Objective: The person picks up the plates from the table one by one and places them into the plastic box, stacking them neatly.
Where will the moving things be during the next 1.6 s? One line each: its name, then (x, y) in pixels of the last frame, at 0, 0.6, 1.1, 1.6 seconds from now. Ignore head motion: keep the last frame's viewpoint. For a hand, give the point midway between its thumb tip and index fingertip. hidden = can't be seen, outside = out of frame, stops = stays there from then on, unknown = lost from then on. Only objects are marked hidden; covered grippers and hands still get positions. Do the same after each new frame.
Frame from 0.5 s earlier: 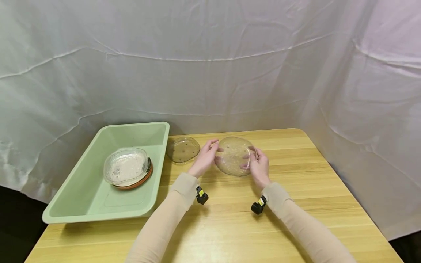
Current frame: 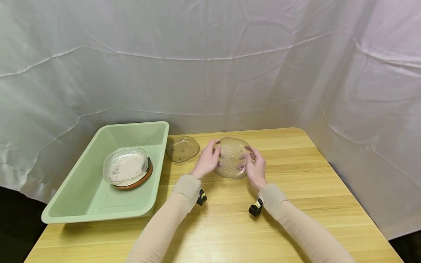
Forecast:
smoky transparent plate: (232, 158) (230, 158) (227, 153) (217, 145)
left hand: (222, 143) (221, 145) (217, 140) (206, 132)

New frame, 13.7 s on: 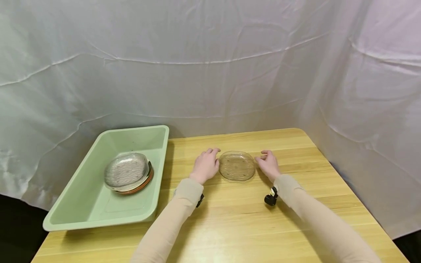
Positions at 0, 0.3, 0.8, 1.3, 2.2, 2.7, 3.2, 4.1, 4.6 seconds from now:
smoky transparent plate: (237, 166) (237, 166) (237, 165) (236, 165) (236, 167) (234, 167) (233, 164) (232, 154) (230, 156)
left hand: (221, 154) (221, 155) (221, 156) (220, 156) (220, 155) (218, 155) (216, 149) (215, 139) (220, 144)
right hand: (260, 154) (256, 156) (251, 159) (250, 159) (249, 159) (248, 161) (247, 161) (247, 151) (244, 151)

